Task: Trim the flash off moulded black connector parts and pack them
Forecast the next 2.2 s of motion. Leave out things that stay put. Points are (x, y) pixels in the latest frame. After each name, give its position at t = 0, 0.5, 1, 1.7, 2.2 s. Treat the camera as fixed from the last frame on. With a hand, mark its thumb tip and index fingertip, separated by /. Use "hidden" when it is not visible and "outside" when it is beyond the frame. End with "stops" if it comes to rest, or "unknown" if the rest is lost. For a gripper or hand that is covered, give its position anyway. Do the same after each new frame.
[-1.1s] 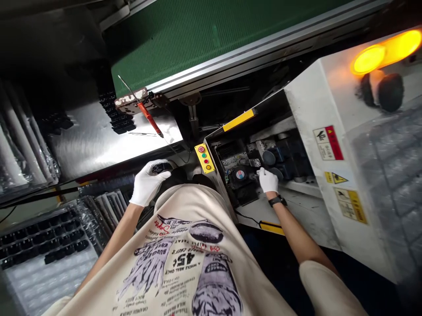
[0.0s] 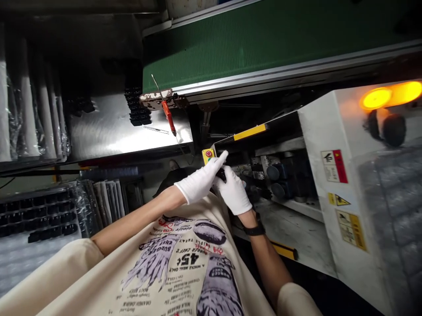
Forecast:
black moulded connector part: (221, 173) (262, 175) hidden hidden hidden
left hand: (213, 181)/(227, 153) (186, 170)/(181, 151) (188, 169)/(184, 152) (184, 161)/(179, 145) (177, 158)/(173, 146)
right hand: (220, 173)/(222, 165) (259, 176)/(266, 175) (259, 166)/(258, 167) (253, 166)/(251, 169) (265, 166)/(262, 171)

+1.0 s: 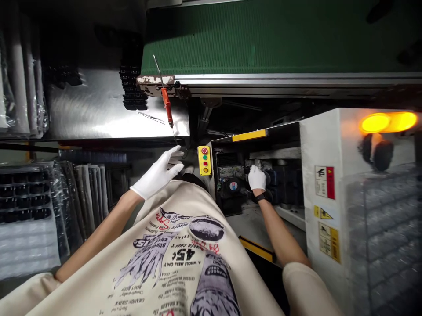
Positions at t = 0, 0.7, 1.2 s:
left hand: (182, 164)/(180, 146) (179, 157)/(176, 138) (171, 152)/(169, 138)

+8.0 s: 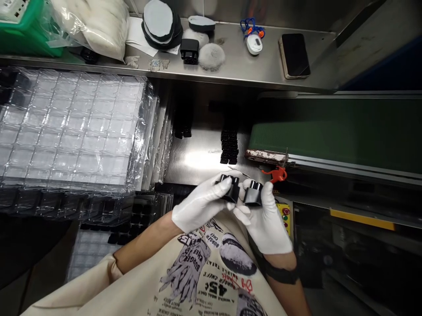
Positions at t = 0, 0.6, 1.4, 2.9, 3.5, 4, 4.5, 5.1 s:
orange air blow gun: (276, 175) (276, 175) (276, 175) (276, 175) (276, 175) (276, 175) (278, 173) (227, 235)
black moulded connector part: (230, 188) (216, 189) (222, 194) (187, 195) (199, 182) (203, 169) (203, 184) (204, 202)
black moulded connector part: (253, 193) (257, 196) (268, 203) (241, 214) (228, 183) (217, 172) stops
left hand: (232, 176)/(246, 180) (213, 165)/(234, 177) (222, 167)/(241, 185) (177, 173)/(205, 185) (200, 177)/(203, 172) (206, 171)/(204, 167) unknown
right hand: (270, 180)/(244, 187) (261, 181)/(241, 177) (269, 178)/(257, 191) (228, 188)/(231, 207) (214, 183)/(217, 178) (224, 175)/(227, 172) (266, 167)/(266, 173) (232, 241)/(234, 245)

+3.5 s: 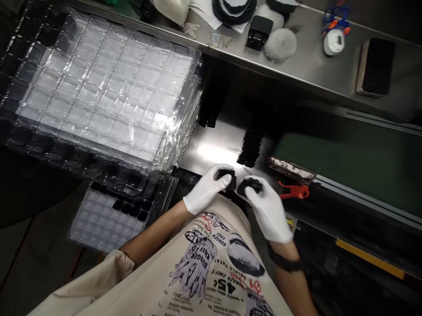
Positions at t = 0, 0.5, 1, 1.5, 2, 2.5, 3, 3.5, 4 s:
orange air blow gun: (295, 190) (295, 190) (300, 190) (228, 235) (233, 231) (233, 233) (236, 235) (239, 234) hidden
black moulded connector part: (226, 179) (218, 163) (215, 178) (211, 196) (211, 201) (210, 205) stops
black moulded connector part: (250, 186) (231, 169) stops
left hand: (231, 175)/(231, 169) (221, 166)/(220, 161) unknown
right hand: (242, 184)/(243, 179) (239, 176)/(243, 173) (289, 180)/(286, 186) (232, 241)/(233, 245) (233, 239)/(236, 241) (233, 241)/(235, 243) (236, 243)/(239, 243) (241, 243)/(244, 243) unknown

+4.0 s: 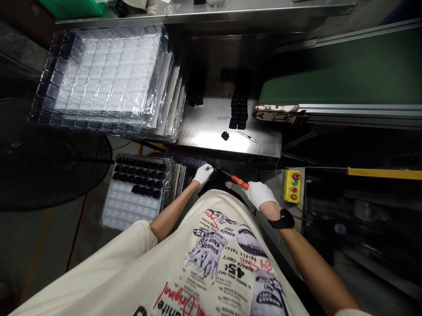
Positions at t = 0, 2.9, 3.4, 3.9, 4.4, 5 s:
orange air blow gun: hidden (239, 190) (242, 187) (297, 113) (280, 112) (280, 112)
black moulded connector part: (212, 169) (208, 175) (209, 167) (216, 141) (200, 117) (241, 112)
left hand: (214, 168)/(212, 170) (207, 170)/(209, 173) (211, 163)/(211, 168) (224, 145)/(217, 146) (219, 102)/(210, 120) (244, 104)/(238, 110)

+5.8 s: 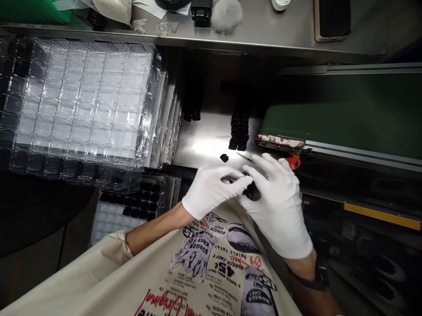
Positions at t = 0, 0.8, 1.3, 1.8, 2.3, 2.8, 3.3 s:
black moulded connector part: (249, 188) (244, 190) (183, 184) (242, 182) (259, 189) (252, 194) (247, 191)
left hand: (249, 179)/(245, 184) (243, 193)/(233, 189) (215, 162)/(212, 185) (241, 170)/(242, 170) (235, 165)/(242, 175) (235, 163)/(246, 188) (246, 172)/(246, 189)
right hand: (242, 187)/(240, 167) (352, 194)/(317, 183) (325, 190)/(295, 197) (237, 179)/(246, 157) (238, 188)/(251, 167) (234, 202)/(241, 175) (235, 194)/(241, 171)

